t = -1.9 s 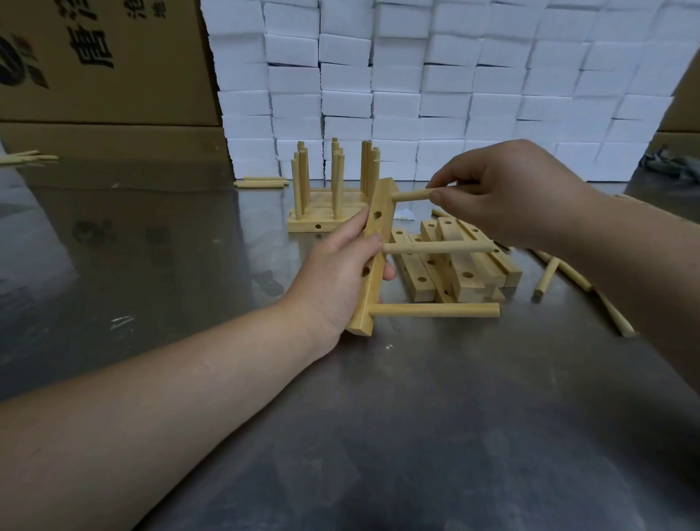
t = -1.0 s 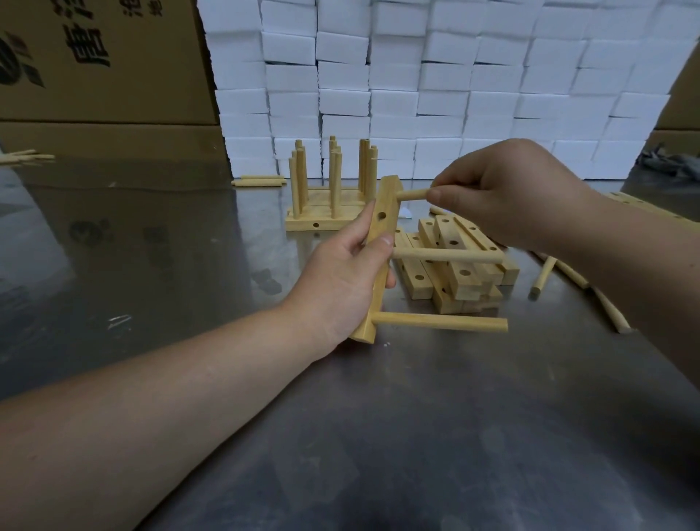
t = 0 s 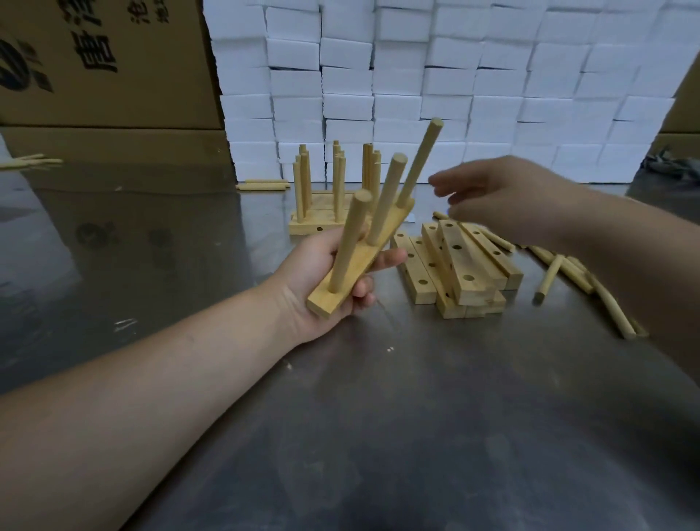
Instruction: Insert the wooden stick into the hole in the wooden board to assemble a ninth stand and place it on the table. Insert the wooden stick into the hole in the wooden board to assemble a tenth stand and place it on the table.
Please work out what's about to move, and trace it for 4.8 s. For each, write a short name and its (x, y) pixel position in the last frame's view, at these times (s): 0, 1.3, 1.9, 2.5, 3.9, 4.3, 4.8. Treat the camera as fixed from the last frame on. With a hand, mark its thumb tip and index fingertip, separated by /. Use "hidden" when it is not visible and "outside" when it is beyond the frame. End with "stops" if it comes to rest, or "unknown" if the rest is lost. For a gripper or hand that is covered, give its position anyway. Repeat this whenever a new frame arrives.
wooden board with two pegs already fitted: (363, 256) (369, 215) (339, 238) (341, 238) (340, 229) stops
wooden stick: (420, 162) (435, 156) (389, 199) (378, 196) stops
wooden board with holes: (463, 263) (463, 263) (463, 263) (463, 263) (455, 261) (438, 249) (408, 234)
left hand: (371, 226)/(396, 233) (324, 214)/(312, 193) (291, 230)/(283, 217) (296, 234)/(284, 230) (478, 311)/(479, 269) (415, 256)/(422, 229) (375, 232)/(389, 217)
right hand: (444, 208)/(417, 177) (419, 206)/(420, 216) (429, 205)/(419, 202) (425, 207)/(415, 207) (501, 245)/(509, 247) (493, 243)/(482, 220) (508, 241)/(508, 245)

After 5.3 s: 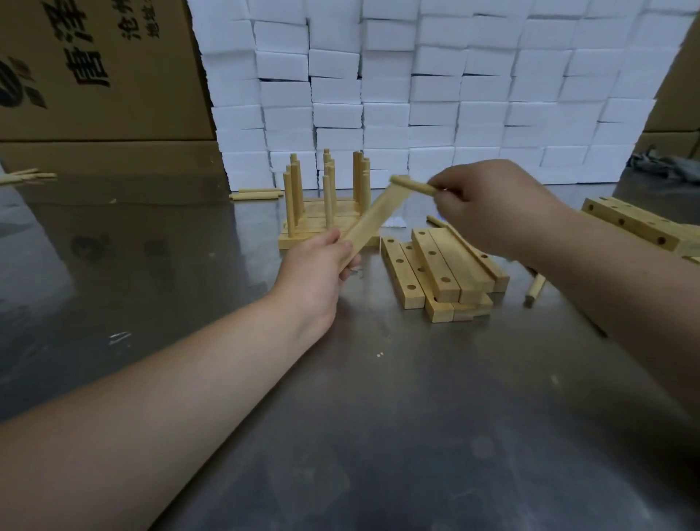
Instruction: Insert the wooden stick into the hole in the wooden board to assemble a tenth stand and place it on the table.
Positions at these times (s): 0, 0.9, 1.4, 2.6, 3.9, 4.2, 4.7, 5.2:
wooden board with holes: (370, 224) (338, 225) (359, 229) (358, 225) (363, 225) stops
wooden stick: (429, 191) (395, 232) (394, 245) (383, 267) (397, 271) stops
wooden stick: hidden hidden hidden hidden hidden (498, 230) (498, 229) (472, 192)
left hand: (347, 245)/(340, 229) (359, 235)/(363, 233) (331, 223)/(369, 230) (343, 240)/(360, 231) (348, 236)/(364, 231) (350, 236)/(366, 229) (350, 235)/(365, 230) (348, 236)/(361, 225)
right hand: (437, 185)/(424, 197) (401, 220)/(380, 211) (393, 235)/(368, 237) (360, 260)/(361, 254) (494, 250)/(493, 248) (504, 244)/(507, 250) (508, 246)/(515, 257) (501, 189)/(499, 205)

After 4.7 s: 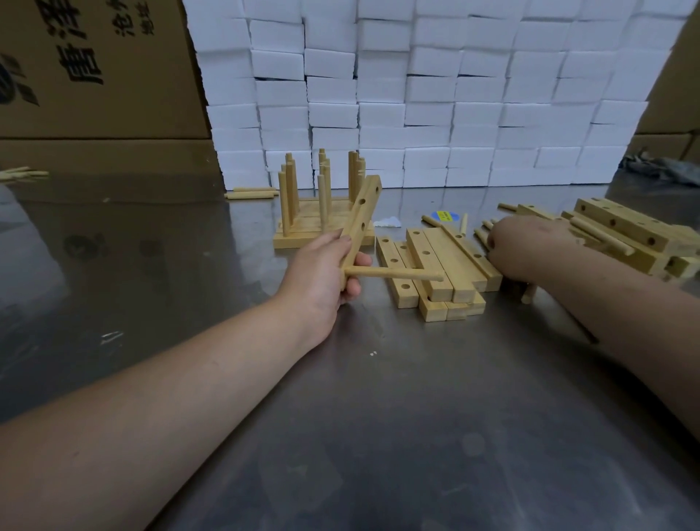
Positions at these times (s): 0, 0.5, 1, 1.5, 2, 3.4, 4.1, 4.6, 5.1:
wooden board with holes: (359, 226) (358, 227) (356, 229) (353, 238) (350, 241) (359, 240) (353, 237) (360, 239) (359, 239)
wooden stick: (394, 273) (394, 270) (393, 264) (401, 279) (398, 277) (404, 288) (393, 270) stops
wooden stick: (492, 229) (466, 192) (396, 223) (400, 225) (395, 226) (398, 235) (393, 229) (422, 189) (403, 218)
left hand: (344, 234)/(360, 230) (342, 236)/(356, 224) (340, 238)/(360, 227) (339, 249)/(355, 218) (338, 233)/(352, 222) (350, 230)/(376, 224) (341, 227)/(369, 227) (351, 231)/(378, 242) (348, 229)/(376, 237)
right hand: (502, 246)/(508, 257) (495, 189)/(493, 206) (422, 203)/(410, 222) (414, 205)/(400, 223) (403, 208)/(393, 222) (391, 223)/(379, 229) (392, 209)/(384, 229) (390, 209)/(391, 202) (403, 186)/(380, 217)

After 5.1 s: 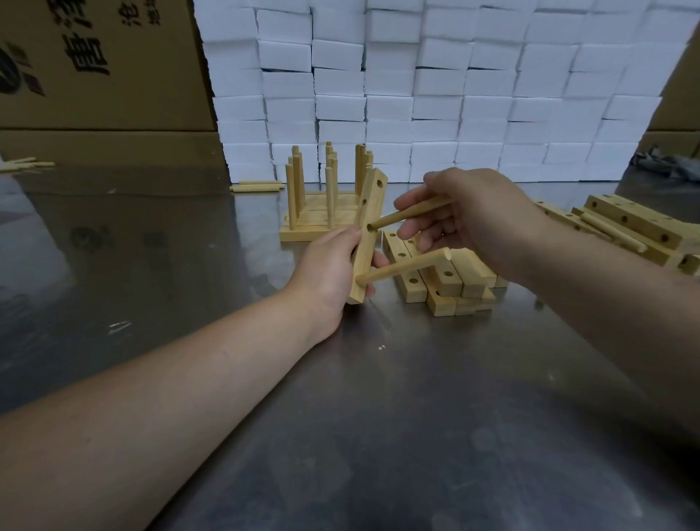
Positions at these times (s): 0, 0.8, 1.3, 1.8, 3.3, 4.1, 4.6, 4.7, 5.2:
wooden stick: (404, 266) (404, 267) (410, 273) (413, 274) (418, 287) (414, 282) (406, 273) (408, 274) (410, 279)
wooden stick: (413, 211) (405, 228) (408, 224) (410, 223) (414, 234) (413, 229) (413, 220) (414, 221) (420, 225)
left hand: (357, 222)/(385, 230) (351, 222)/(377, 226) (355, 223)/(379, 229) (356, 221)/(378, 219) (363, 222)/(390, 231) (360, 220)/(384, 226) (355, 222)/(376, 227) (356, 222)/(377, 225) (362, 222)/(379, 206)
right hand: (414, 178)/(390, 209) (398, 217)/(387, 223) (404, 213)/(393, 214) (404, 212)/(392, 214) (398, 230)/(386, 222) (389, 210)/(390, 229) (512, 243)/(531, 252) (505, 250)/(528, 256) (488, 194)/(470, 191)

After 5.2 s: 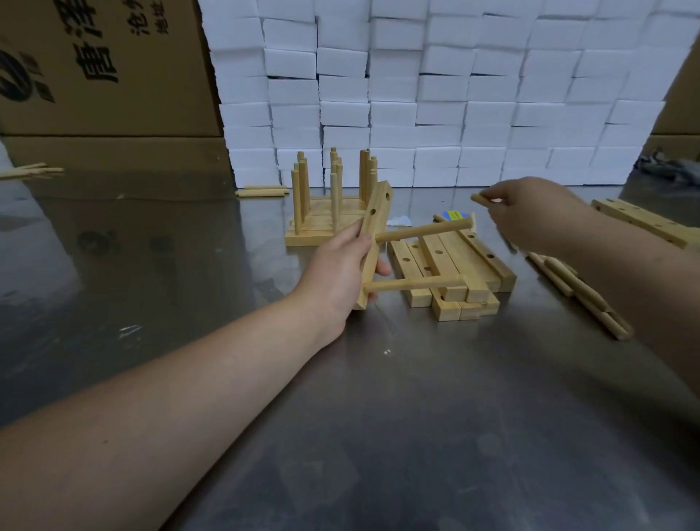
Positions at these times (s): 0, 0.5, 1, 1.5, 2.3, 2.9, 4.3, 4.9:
wooden board with holes: (372, 242) (382, 250) (374, 263) (372, 265) (372, 269) (376, 274) (376, 275) (346, 261)
wooden stick: (415, 284) (427, 303) (428, 318) (424, 315) (427, 322) (430, 331) (424, 330) (275, 224)
wooden stick: (424, 230) (443, 244) (438, 254) (434, 252) (436, 258) (442, 268) (440, 267) (338, 195)
wooden stick: (494, 207) (436, 216) (431, 211) (433, 213) (434, 218) (437, 224) (439, 221) (395, 169)
left hand: (367, 228)/(384, 211) (378, 242)/(388, 210) (375, 245)/(391, 210) (377, 236)/(389, 211) (386, 234)/(388, 204) (393, 237)/(401, 206) (394, 238)/(409, 222) (357, 237)/(403, 249)
right hand: (492, 199)/(474, 196) (435, 211)/(424, 204) (425, 197)/(417, 207) (425, 197)/(417, 210) (420, 210)/(412, 211) (416, 215)/(416, 216) (415, 186)/(427, 223) (398, 247)/(389, 199)

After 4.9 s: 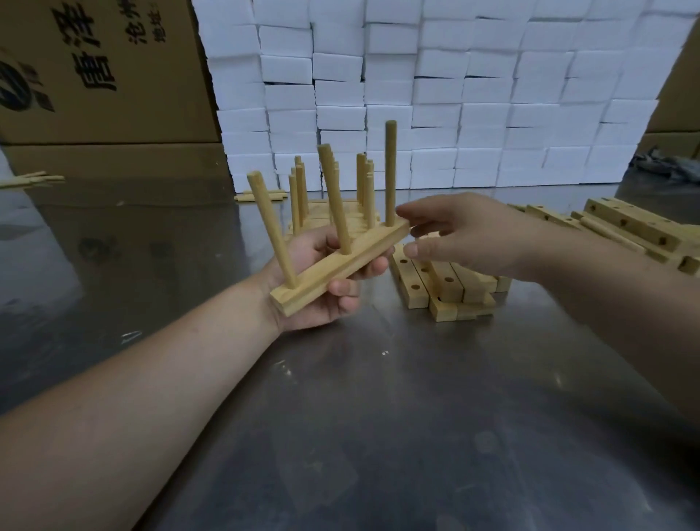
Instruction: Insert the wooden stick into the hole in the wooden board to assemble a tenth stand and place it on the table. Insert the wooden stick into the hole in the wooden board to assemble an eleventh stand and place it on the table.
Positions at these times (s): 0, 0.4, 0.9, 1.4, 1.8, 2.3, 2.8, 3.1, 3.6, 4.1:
wooden board with holes: (343, 264) (362, 242) (371, 233) (339, 249) (333, 257) (334, 250) (336, 247) (328, 245) stops
wooden stick: (272, 229) (300, 185) (325, 189) (292, 204) (285, 219) (288, 212) stops
wooden stick: (335, 199) (366, 175) (375, 180) (339, 205) (330, 215) (331, 210) (334, 205) stops
wooden stick: (390, 173) (430, 164) (432, 169) (390, 206) (376, 215) (373, 208) stops
left hand: (354, 240)/(399, 252) (317, 219)/(364, 230) (337, 233)/(330, 219) (299, 247)/(292, 234) (291, 253)/(275, 236) (294, 245)/(278, 241) (298, 242)/(281, 241) (294, 234)/(287, 231) (429, 277)/(420, 262) (429, 280)/(418, 258)
right hand: (394, 249)/(385, 202) (410, 219)/(410, 227) (414, 215)/(418, 223) (416, 229)/(410, 226) (409, 240)/(401, 240) (402, 251)/(397, 253) (405, 242)/(399, 246) (463, 219)/(455, 231) (509, 247)/(489, 236) (508, 255)/(499, 236)

